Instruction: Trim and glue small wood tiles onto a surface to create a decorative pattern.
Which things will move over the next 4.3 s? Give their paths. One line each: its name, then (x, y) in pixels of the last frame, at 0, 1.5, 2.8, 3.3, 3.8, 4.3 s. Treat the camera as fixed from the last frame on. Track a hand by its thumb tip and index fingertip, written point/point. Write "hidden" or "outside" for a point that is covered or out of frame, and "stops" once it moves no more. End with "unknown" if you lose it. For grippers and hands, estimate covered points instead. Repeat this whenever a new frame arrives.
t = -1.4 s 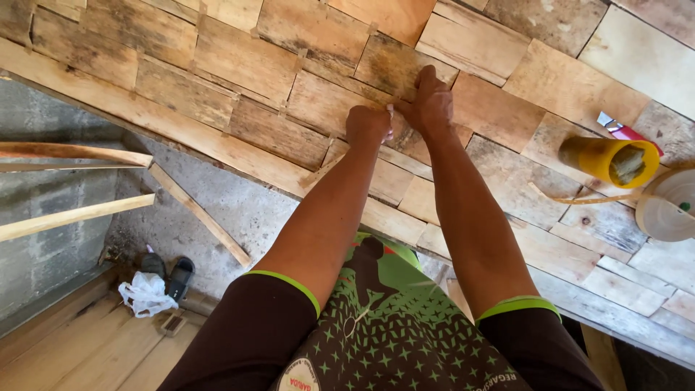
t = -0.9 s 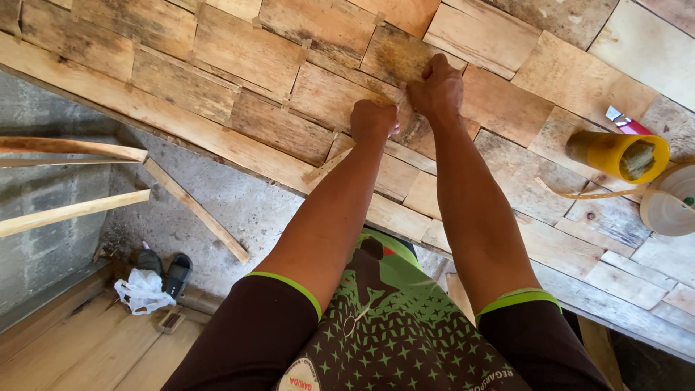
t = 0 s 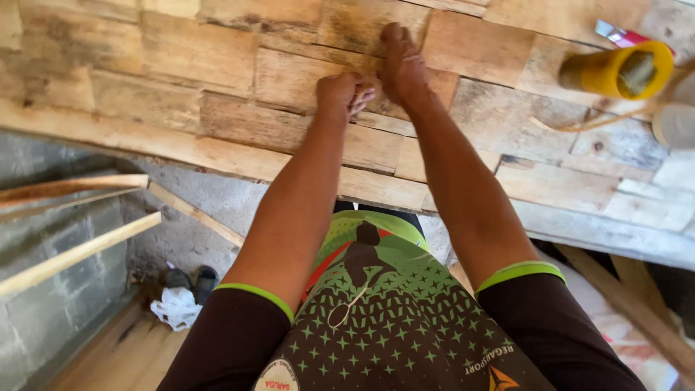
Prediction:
red utility knife: (627, 38) hidden (390, 91) (388, 93) (450, 54) (431, 75)
strip of brown tape: (364, 98) (355, 98) (352, 98) (353, 99) (267, 133) (127, 235)
left hand: (362, 76)/(364, 80) (357, 81)/(360, 83) (355, 73)/(359, 77) (353, 72)/(359, 77) (242, 89)/(248, 87) (78, 257)/(75, 259)
right hand: (379, 69)/(389, 38) (525, 91)/(537, 67) (398, 107)/(398, 82) (396, 106)/(394, 82) (451, 78)/(481, 43) (333, 66)/(357, 69)

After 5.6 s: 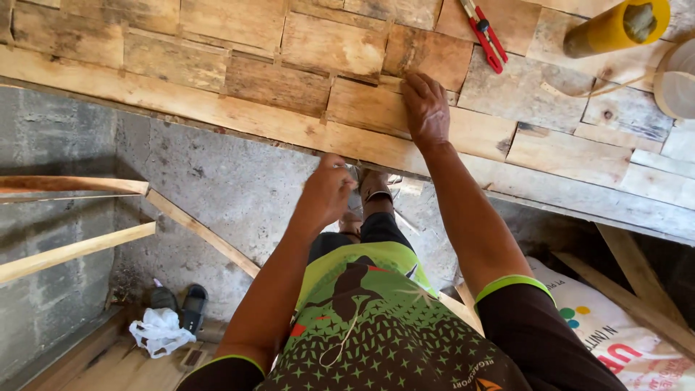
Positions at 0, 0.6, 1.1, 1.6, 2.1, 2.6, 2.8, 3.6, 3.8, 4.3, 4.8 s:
strip of brown tape: (350, 172) hidden hidden hidden hidden (373, 113) (353, 147) (390, 93) stops
left hand: (352, 182)/(347, 181) (379, 124)/(378, 122) (376, 124)/(377, 124) (381, 115)/(385, 103) (382, 99)/(382, 97) (382, 102)/(382, 102) (345, 133)/(345, 129) (389, 99)/(389, 102) (389, 97)/(390, 98) (394, 99)/(393, 98) (392, 100)/(376, 101)
right hand: (406, 94)/(404, 83) (404, 94)/(405, 79) (405, 98)/(404, 75) (404, 90)/(403, 75) (408, 87)/(398, 69) (412, 92)/(391, 73) (408, 84)/(392, 72) (400, 86)/(398, 80) (395, 93)/(397, 83) (399, 93)/(402, 87) (402, 75)/(403, 79)

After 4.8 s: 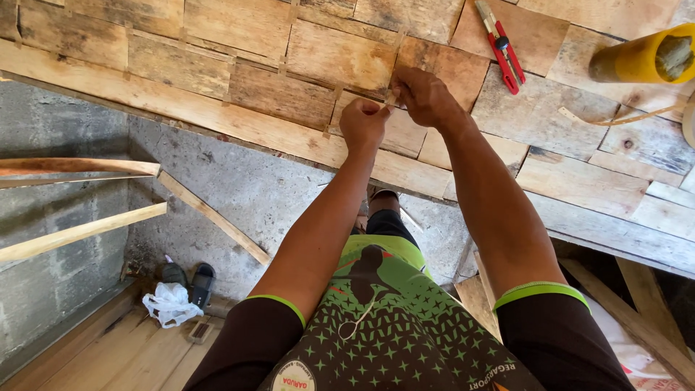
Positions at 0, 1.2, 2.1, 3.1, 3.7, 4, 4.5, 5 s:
right hand: (398, 85)/(400, 89) (389, 82)/(394, 81) (399, 76)/(413, 72) (388, 79)/(413, 66) (385, 77)/(411, 63) (386, 77)/(414, 65) (387, 105)/(405, 73) (394, 102)/(405, 66)

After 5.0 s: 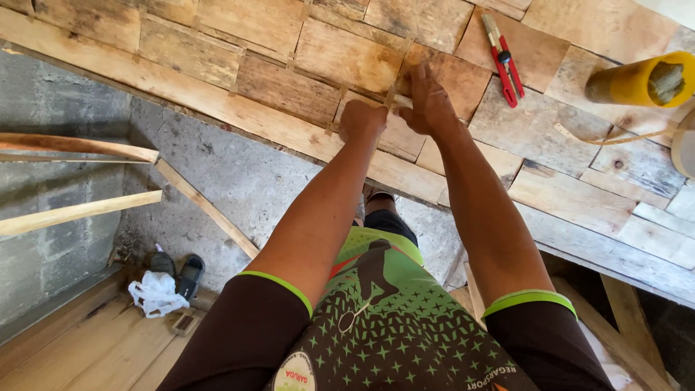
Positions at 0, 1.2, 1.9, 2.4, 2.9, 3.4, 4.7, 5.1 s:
red utility knife: (504, 60) (421, 127) (410, 130) (420, 124) (492, 85) (488, 97) stops
strip of brown tape: (389, 103) (372, 149) (371, 153) (372, 156) (254, 172) (226, 213) (261, 202) (273, 174)
left hand: (385, 113)/(376, 124) (381, 117)/(383, 121) (381, 109)/(382, 112) (376, 105)/(375, 111) (239, 168)/(243, 169) (208, 211)/(211, 208) (253, 199)/(255, 201) (303, 156)/(294, 161)
right hand: (396, 111)/(409, 77) (426, 142)/(434, 127) (410, 139)/(419, 133) (421, 131)/(428, 125) (484, 105)/(509, 84) (353, 152)/(373, 107) (329, 109)/(347, 114) (319, 114)/(340, 112)

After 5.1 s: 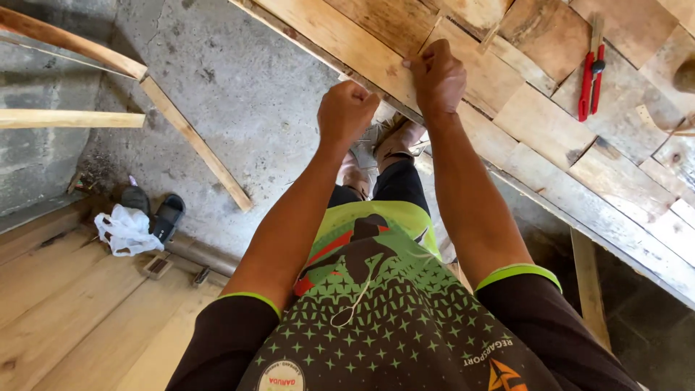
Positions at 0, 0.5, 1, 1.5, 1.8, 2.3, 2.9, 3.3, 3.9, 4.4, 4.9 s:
strip of brown tape: (336, 115) (353, 83) (348, 84) (351, 89) (351, 87) (352, 86) (350, 84) (342, 76) (343, 81) (340, 95) (444, 169)
left hand: (379, 99)/(365, 104) (378, 82)/(355, 87) (373, 80)/(346, 88) (382, 83)/(346, 94) (377, 82)/(344, 93) (377, 81)/(345, 92) (380, 77)/(346, 88) (375, 73)/(340, 85) (375, 77)/(338, 83) (358, 83)/(336, 94) (441, 174)/(438, 168)
right hand: (404, 55)/(429, 58) (405, 80)/(421, 71) (405, 84)/(410, 56) (413, 83)/(434, 56) (423, 105)/(432, 82) (417, 90)/(414, 58) (482, 13)/(469, 13) outside (516, 143)/(511, 136) (472, 186)/(475, 181) (456, 173)/(456, 151)

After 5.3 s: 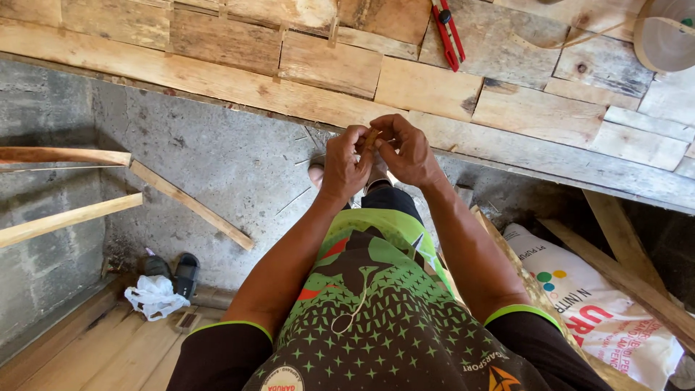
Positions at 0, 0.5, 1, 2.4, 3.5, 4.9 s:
left hand: (371, 142)/(368, 130) (368, 140)/(365, 139) (365, 132)/(367, 129) (378, 139)/(380, 123) (375, 141)/(379, 122) (362, 148)/(360, 138)
right hand: (379, 140)/(375, 124) (381, 131)/(381, 114) (398, 81)/(405, 65) (375, 80)/(394, 52) (378, 86)/(374, 49) (382, 102)/(378, 52)

